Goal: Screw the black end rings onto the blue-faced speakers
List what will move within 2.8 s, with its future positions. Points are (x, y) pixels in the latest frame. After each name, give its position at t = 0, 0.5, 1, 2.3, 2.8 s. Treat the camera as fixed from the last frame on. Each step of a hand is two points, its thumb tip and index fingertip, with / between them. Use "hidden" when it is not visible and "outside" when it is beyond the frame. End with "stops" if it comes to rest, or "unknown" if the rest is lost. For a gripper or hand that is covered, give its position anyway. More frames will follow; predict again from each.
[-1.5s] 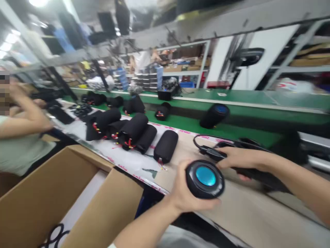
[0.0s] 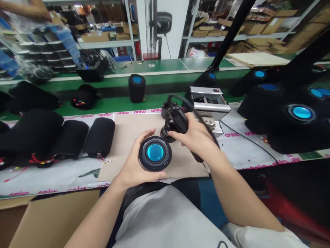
black corded electric screwdriver: (185, 129) (180, 137) (216, 134) (176, 137) (170, 136)
black plastic end ring: (168, 132) (172, 132) (179, 133) (158, 148) (157, 148)
left hand: (167, 172)/(152, 132) (170, 166)/(157, 131) (168, 169)/(159, 130) (172, 169)/(153, 124) (174, 168)/(149, 125)
right hand: (169, 134)/(177, 122) (169, 160)/(154, 129) (175, 153)/(185, 122) (168, 163)/(158, 128) (168, 162)/(155, 130)

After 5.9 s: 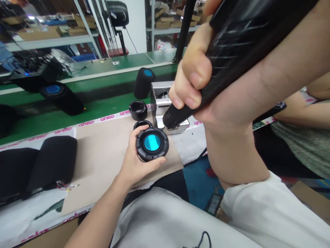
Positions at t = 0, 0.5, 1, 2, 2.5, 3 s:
black blue-faced speaker: (152, 145) (154, 144) (157, 144) (147, 147) (145, 153) (150, 149)

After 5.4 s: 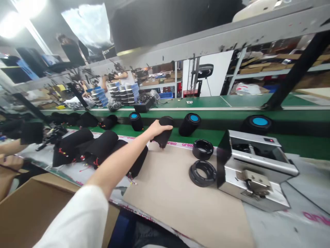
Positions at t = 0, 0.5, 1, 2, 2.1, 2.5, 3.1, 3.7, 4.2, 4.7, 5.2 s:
black corded electric screwdriver: hidden hidden (235, 187) (218, 195) (223, 199) (197, 193) (193, 194) (204, 190) (204, 187) (196, 190) (216, 194)
black blue-faced speaker: (164, 131) (153, 127) stops
black blue-faced speaker: (136, 121) hidden hidden (170, 183) (172, 185) (177, 189) (175, 185) (179, 187) stops
black plastic end ring: (203, 172) (203, 172) (203, 172) (194, 178) (195, 180) (178, 187) (173, 185) (176, 187) stops

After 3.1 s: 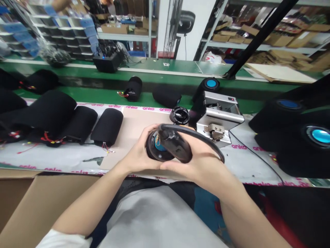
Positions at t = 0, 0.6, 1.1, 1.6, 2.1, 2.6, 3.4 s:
black corded electric screwdriver: (178, 147) (189, 142) (188, 139) (180, 144) (197, 143) outside (313, 100)
black blue-faced speaker: (158, 144) (162, 145) (162, 145) (160, 146) (161, 144) (190, 150) (196, 149)
black plastic end ring: (159, 143) (162, 144) (163, 144) (161, 145) (161, 144) (188, 150) (195, 149)
left hand: (170, 169)/(161, 126) (171, 167)/(160, 128) (172, 168)/(160, 128) (171, 169)/(161, 128) (169, 163)/(161, 130) (199, 166)/(189, 133) (210, 166)/(198, 133)
right hand: (162, 162)/(163, 130) (165, 162)/(170, 124) (169, 158)/(172, 125) (168, 157)/(170, 131) (180, 151)/(183, 130) outside/(311, 99) outside/(270, 104)

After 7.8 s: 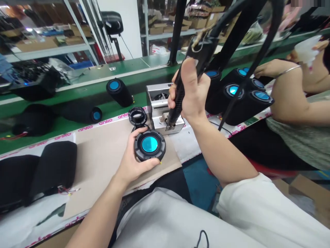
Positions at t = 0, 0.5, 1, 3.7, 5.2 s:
black corded electric screwdriver: (188, 79) (170, 71) (141, 58) (151, 130) (142, 149)
black blue-faced speaker: (150, 146) (151, 146) (154, 145) (100, 113) (100, 113)
black plastic end ring: (150, 145) (150, 145) (149, 145) (76, 130) (76, 130)
black plastic end ring: (140, 130) (140, 130) (140, 130) (140, 130) (114, 154)

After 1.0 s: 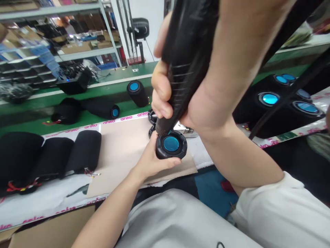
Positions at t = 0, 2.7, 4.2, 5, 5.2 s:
black corded electric screwdriver: (186, 62) (170, 131) (165, 147) (159, 135) (154, 141)
black blue-faced speaker: (171, 145) (123, 109) stops
black plastic end ring: (171, 145) (109, 121) stops
black plastic end ring: (154, 132) (154, 132) (140, 148) (136, 151) (135, 155)
right hand: outside/(127, 36) (165, 140)/(164, 129) (153, 159)/(151, 149) (145, 164)/(140, 133) (148, 164)/(134, 135)

